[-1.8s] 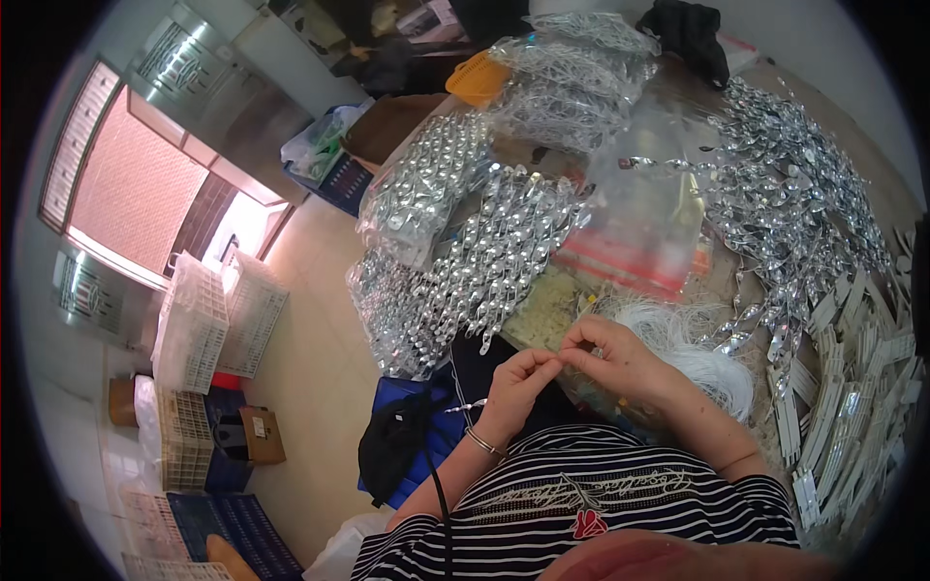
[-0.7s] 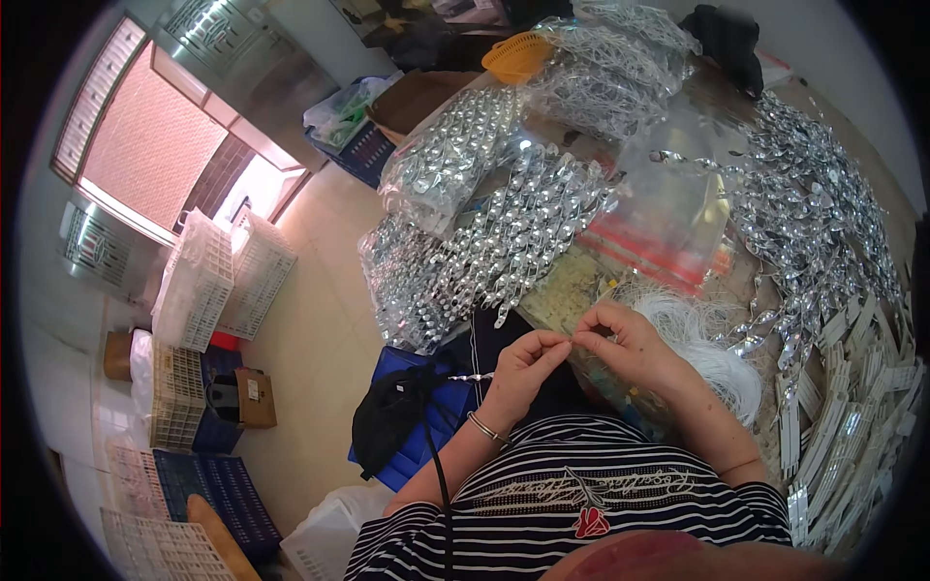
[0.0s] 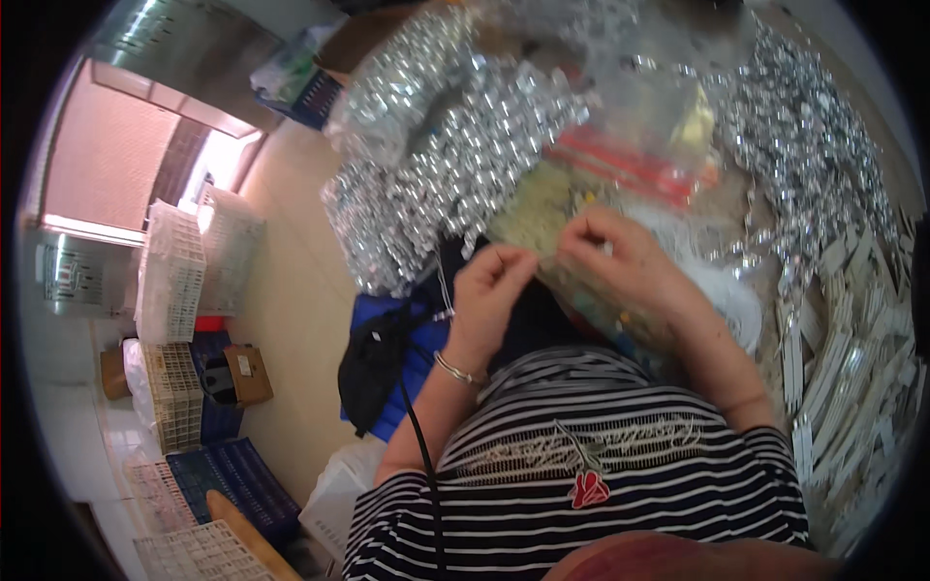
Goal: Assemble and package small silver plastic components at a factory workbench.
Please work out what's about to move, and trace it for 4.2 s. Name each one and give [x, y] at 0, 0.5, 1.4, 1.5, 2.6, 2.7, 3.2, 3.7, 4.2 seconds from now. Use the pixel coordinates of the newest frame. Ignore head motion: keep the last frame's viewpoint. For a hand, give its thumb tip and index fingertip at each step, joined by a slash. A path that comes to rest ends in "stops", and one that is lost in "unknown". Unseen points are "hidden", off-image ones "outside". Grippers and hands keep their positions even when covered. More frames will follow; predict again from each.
twisted silver plastic strip: [446, 314] [467, 306] [503, 293] [516, 293] [537, 298] [529, 297] [506, 281] [483, 253] [482, 195]
thin white string: [548, 259] [548, 237] [576, 239] [576, 240] [630, 214] [629, 214] [617, 195] [570, 195] [582, 160]
left hand: [530, 261]/[532, 257] [530, 254]/[534, 245] [544, 290]/[545, 258] [543, 292]/[542, 256] [487, 342]/[484, 335] [485, 342]/[483, 336] [463, 338]/[464, 334] [433, 326]/[442, 321] [441, 264]/[445, 259]
right hand: [571, 248]/[571, 245] [571, 240]/[558, 235] [613, 197]/[603, 205] [620, 192]/[609, 202] [669, 156]/[657, 160] [673, 159]/[661, 162] [669, 151]/[653, 152] [610, 203]/[608, 200] [637, 176]/[627, 167]

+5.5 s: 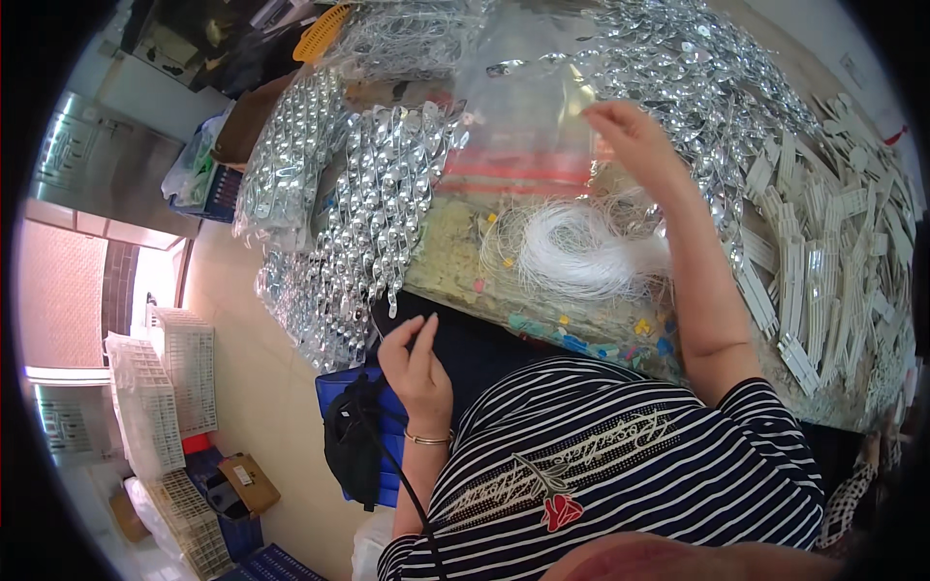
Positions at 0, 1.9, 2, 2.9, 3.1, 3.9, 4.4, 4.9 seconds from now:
twisted silver plastic strip: hidden [431, 294] [435, 295] [434, 260] [417, 260] [403, 278] [425, 279] [427, 270]
thin white string: hidden hidden hidden [488, 238] [478, 245] [473, 269] [470, 284] [466, 265]
left hand: [424, 343]/[431, 320] [435, 311]/[441, 286] [439, 314]/[444, 289] [435, 284]/[445, 262] [444, 267]/[444, 244] [417, 280]/[410, 275] [445, 284]/[449, 273] [433, 292]/[426, 257]
right hand: [592, 119]/[587, 114] [484, 235]/[490, 224] [487, 238]/[492, 226] [497, 213]/[498, 215] [493, 229]/[495, 229] [486, 244]/[477, 225] [476, 277]/[475, 280] [477, 267]/[477, 269]

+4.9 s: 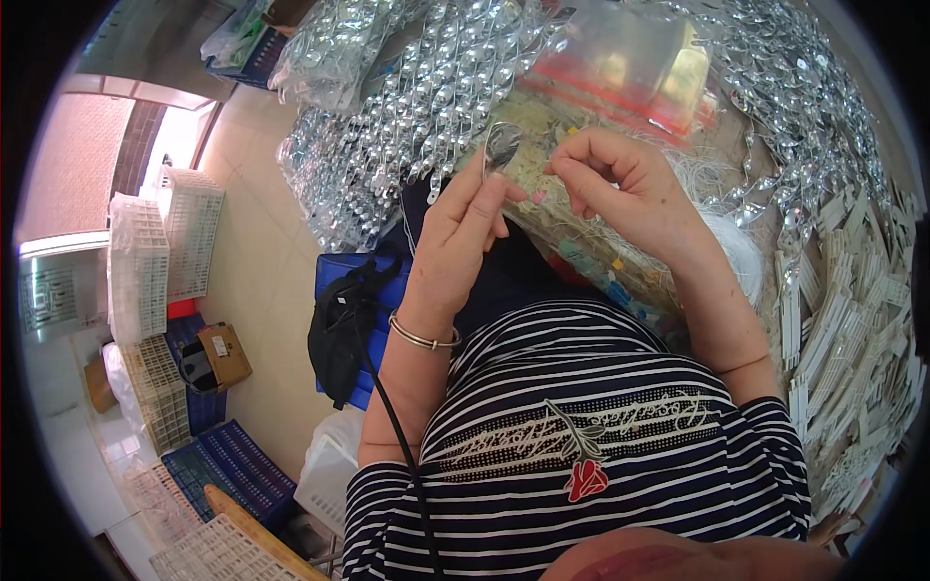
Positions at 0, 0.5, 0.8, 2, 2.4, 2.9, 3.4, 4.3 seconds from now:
twisted silver plastic strip: [496, 158] [512, 169] [521, 173] [524, 199] [474, 247] [420, 300] [436, 303] [460, 241]
thin white string: [548, 166] [550, 158] [548, 161] [539, 169] [544, 184] [546, 216] [537, 206] [521, 191]
left hand: [497, 185]/[497, 145] [526, 205]/[510, 148] [531, 207]/[518, 152] [528, 226]/[524, 167] [532, 235]/[539, 186] [524, 261]/[538, 220] [548, 228]/[552, 216] [456, 224]/[467, 220]

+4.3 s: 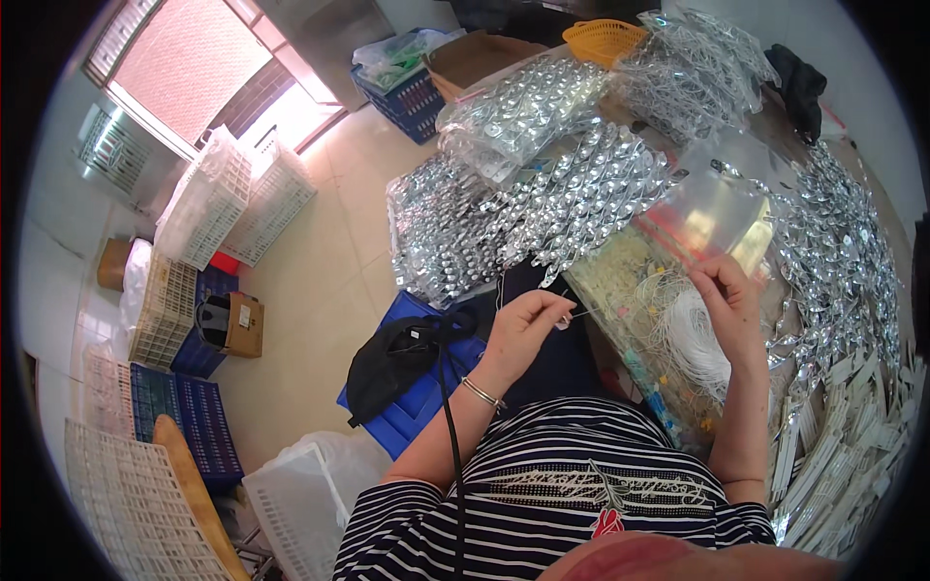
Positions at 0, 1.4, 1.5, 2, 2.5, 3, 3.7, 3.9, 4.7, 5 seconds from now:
twisted silver plastic strip: [559, 321] [520, 345] [520, 344] [529, 351] [530, 342] [533, 344] [531, 346] [529, 346] stops
thin white string: [618, 299] [652, 312] [650, 312] [650, 319] [647, 305] [641, 314] [641, 316] [639, 316] [637, 321] [635, 314]
left hand: [563, 307]/[570, 307] [619, 331]/[625, 331] [625, 329]/[632, 328] [641, 327]/[647, 329] [625, 310]/[632, 311] [632, 326]/[637, 325] [630, 331]/[636, 334] [629, 330]/[635, 333] [627, 332]/[633, 328] [627, 325]/[631, 319]
right hand: [693, 280]/[694, 282] [679, 302]/[682, 303] [673, 306]/[676, 305] [661, 320]/[664, 319] [667, 303]/[660, 302] [656, 310]/[652, 312] [657, 306]/[642, 307] [652, 310]/[641, 308] [647, 322]/[646, 322] [644, 320]/[643, 319]

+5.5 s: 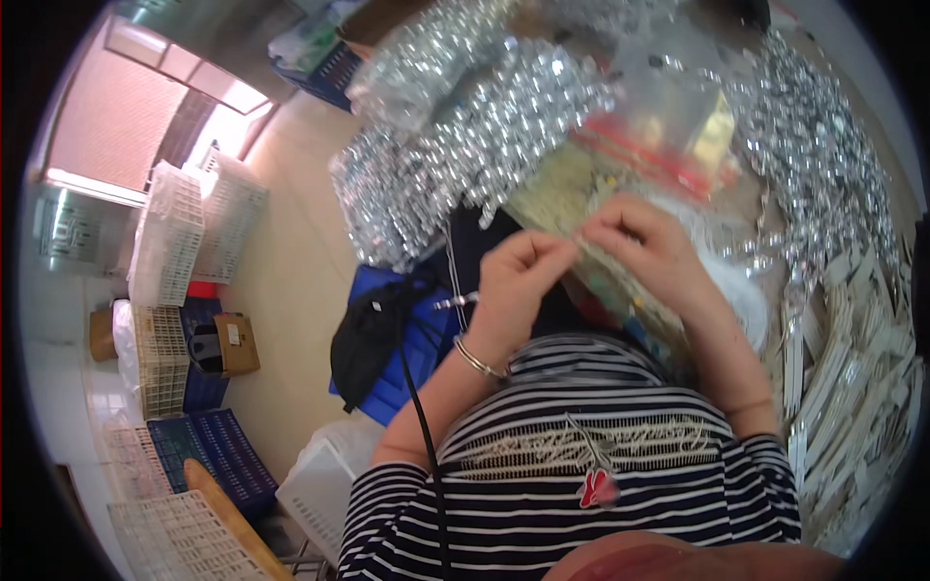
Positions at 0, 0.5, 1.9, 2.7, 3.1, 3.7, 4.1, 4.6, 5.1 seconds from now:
right hand: [594, 241]/[591, 240] [594, 237]/[585, 237] [594, 242]/[581, 224] [594, 251]/[586, 245] [617, 216]/[619, 216] [606, 229]/[602, 237] [591, 250]/[590, 245] stops

